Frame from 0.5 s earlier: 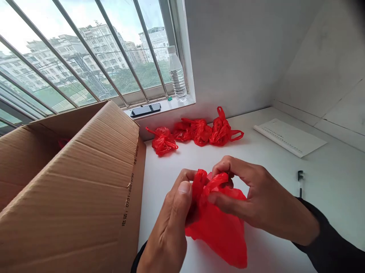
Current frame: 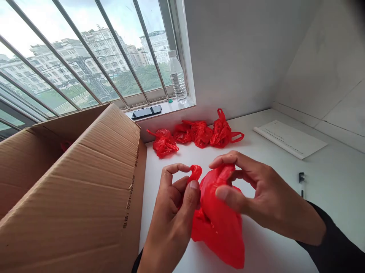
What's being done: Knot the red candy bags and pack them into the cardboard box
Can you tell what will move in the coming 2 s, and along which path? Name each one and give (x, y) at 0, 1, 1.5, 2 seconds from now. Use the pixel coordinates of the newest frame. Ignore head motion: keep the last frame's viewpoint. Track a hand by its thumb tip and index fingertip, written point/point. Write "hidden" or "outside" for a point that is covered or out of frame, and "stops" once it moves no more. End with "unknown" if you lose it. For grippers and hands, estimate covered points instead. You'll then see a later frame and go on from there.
red plastic candy bag: (218, 215) (228, 226) (229, 224) (227, 229)
left hand: (200, 179)/(191, 173) (238, 230)/(209, 178) unknown
right hand: (214, 190)/(211, 173) (215, 203)/(208, 206) (212, 223)/(214, 219) (215, 219)/(202, 180)

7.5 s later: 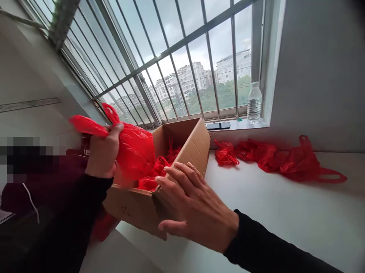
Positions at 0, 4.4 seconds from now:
red plastic candy bag: (132, 152) (178, 177)
left hand: (121, 122)/(122, 128) (176, 164)/(183, 151)
right hand: (162, 227)/(158, 182) (188, 234)/(181, 223)

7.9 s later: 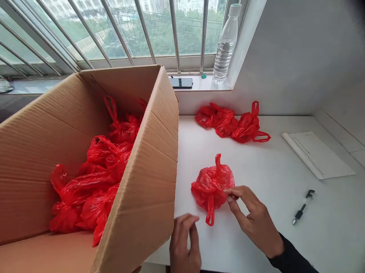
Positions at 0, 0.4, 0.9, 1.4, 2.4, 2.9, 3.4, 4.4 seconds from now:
red plastic candy bag: (212, 188) (221, 187) (220, 186) (219, 188) (231, 189) (240, 183) (229, 189) (234, 187)
right hand: (228, 200)/(222, 191) (231, 189)/(225, 186) (227, 187)/(227, 189) (233, 183)/(234, 188) (259, 179)/(254, 180) (239, 201)/(230, 195) (221, 189)/(217, 186) (216, 184)/(215, 189)

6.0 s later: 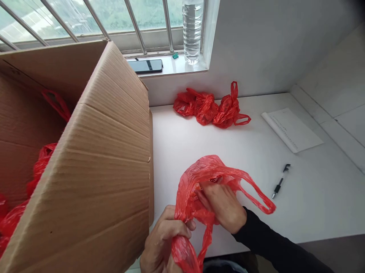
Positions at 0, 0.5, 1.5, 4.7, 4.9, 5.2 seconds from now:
red plastic candy bag: (204, 193) (205, 192) (206, 192) (180, 241) (184, 239) (199, 217)
left hand: (186, 239)/(193, 244) (184, 236)/(192, 240) (191, 239)/(189, 254) (227, 233)/(229, 227) (216, 218)/(221, 218) (212, 216)/(221, 223)
right hand: (200, 188)/(201, 196) (199, 189)/(198, 194) (216, 207)/(205, 205) unknown

